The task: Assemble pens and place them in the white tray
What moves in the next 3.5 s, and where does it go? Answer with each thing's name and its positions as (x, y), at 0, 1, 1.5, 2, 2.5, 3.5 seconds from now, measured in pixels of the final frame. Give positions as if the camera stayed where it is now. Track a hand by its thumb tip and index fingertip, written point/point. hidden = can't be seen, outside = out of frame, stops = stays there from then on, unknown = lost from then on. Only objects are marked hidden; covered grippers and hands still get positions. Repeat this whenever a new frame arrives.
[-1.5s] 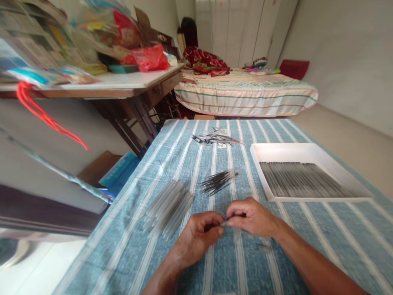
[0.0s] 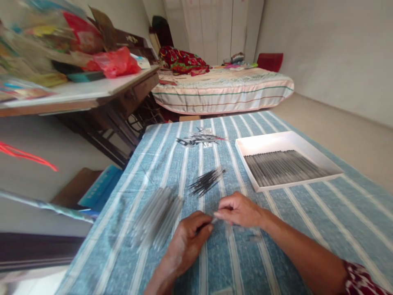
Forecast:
translucent gray pen: (212, 219) (195, 228) (188, 216) (185, 214) (184, 214) (192, 215)
left hand: (212, 225)/(215, 231) (202, 214)/(198, 219) (191, 208)/(189, 204) (183, 207)/(183, 209) (179, 206)/(179, 207) (185, 206)/(185, 208)
right hand: (216, 216)/(227, 223) (225, 215)/(227, 217) (230, 244)/(229, 239) (220, 232)/(208, 220) (216, 233)/(212, 223) (213, 224)/(209, 212)

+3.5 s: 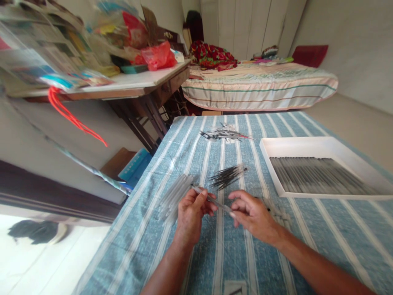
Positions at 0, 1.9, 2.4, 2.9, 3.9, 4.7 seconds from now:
translucent gray pen: (214, 202) (333, 167) (334, 168) hidden hidden hidden
right hand: (232, 214)/(229, 202) (333, 171)/(329, 172) (332, 172)/(333, 175) (290, 182)/(291, 189) (250, 205)/(247, 208) (246, 200)/(244, 204)

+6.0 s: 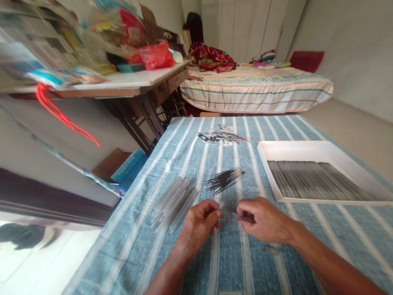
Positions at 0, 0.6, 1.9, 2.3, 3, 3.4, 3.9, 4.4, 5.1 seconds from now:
translucent gray pen: (214, 211) (215, 211) (208, 209) (209, 210) (208, 213) (207, 215) (210, 215) (203, 209) (213, 215)
thin black ink refill: hidden hidden (235, 191) (235, 191) (229, 198) (228, 199) (221, 207) hidden hidden
left hand: (222, 212)/(221, 212) (222, 212)/(222, 211) (216, 211)/(218, 203) (217, 213)/(220, 205) (218, 215)/(223, 209) (218, 217)/(224, 211) (220, 217)/(225, 211) (213, 209)/(214, 200) (224, 218)/(228, 210)
right hand: (243, 222)/(244, 225) (239, 214)/(241, 217) (245, 189)/(242, 190) (245, 187)/(241, 190) (242, 191)/(236, 192) (241, 190)/(237, 191) (235, 201)/(232, 202) (243, 200)/(245, 204) (233, 208)/(232, 208)

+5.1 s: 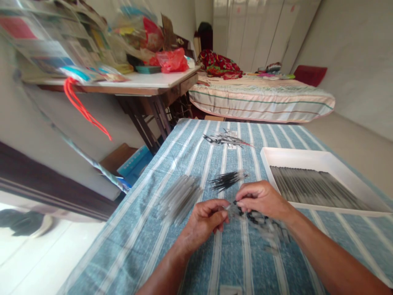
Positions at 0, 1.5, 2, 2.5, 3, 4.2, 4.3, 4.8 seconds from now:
translucent gray pen: (218, 210) (219, 213) (222, 212) (223, 210) (225, 210) stops
left hand: (229, 213)/(232, 207) (228, 215)/(235, 214) (228, 214)/(234, 216) (227, 214)/(231, 216) (228, 215)/(232, 218) (227, 217)/(231, 216) (227, 215)/(230, 216) (226, 215)/(227, 221)
right hand: (238, 205)/(236, 205) (233, 209)/(231, 215) (232, 209)/(232, 214) (229, 207)/(233, 213) (228, 207)/(235, 215) (228, 206)/(237, 216) (228, 204)/(238, 215) (229, 203)/(240, 214)

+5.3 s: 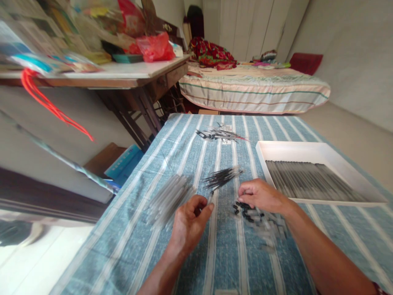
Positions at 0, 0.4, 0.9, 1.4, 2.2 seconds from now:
small black pen tip: (212, 193) (201, 187) (200, 188) (200, 187) (180, 188)
left hand: (213, 205)/(209, 212) (209, 200)/(205, 204) (210, 202)/(209, 202) (210, 202)/(209, 202) (197, 196)/(195, 198)
right hand: (240, 199)/(243, 203) (241, 190)/(243, 193) (237, 186)/(232, 184) (238, 194)/(240, 199) (226, 226)/(227, 229)

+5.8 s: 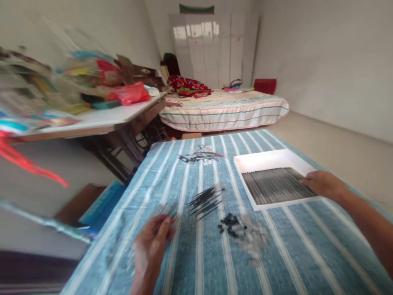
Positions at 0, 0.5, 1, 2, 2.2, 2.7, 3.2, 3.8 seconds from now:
translucent gray pen barrel: hidden hidden hidden (184, 237) (190, 241) (191, 233) (193, 231) (194, 234)
thin black ink refill: (208, 213) (208, 213) (208, 216) (208, 218) (209, 221) hidden hidden hidden
left hand: (172, 218)/(169, 218) (175, 232)/(175, 237) (179, 238)/(179, 243) (192, 235)/(201, 231) (197, 237)/(204, 236) (197, 234)/(198, 227) (198, 236)/(199, 216) (202, 238)/(204, 224)
right hand: (301, 180)/(305, 187) (259, 199)/(266, 207) (223, 212)/(226, 216) (226, 207)/(227, 211) (226, 207)/(224, 211) (227, 206)/(226, 209) (240, 223)/(246, 222) (236, 223)/(240, 226)

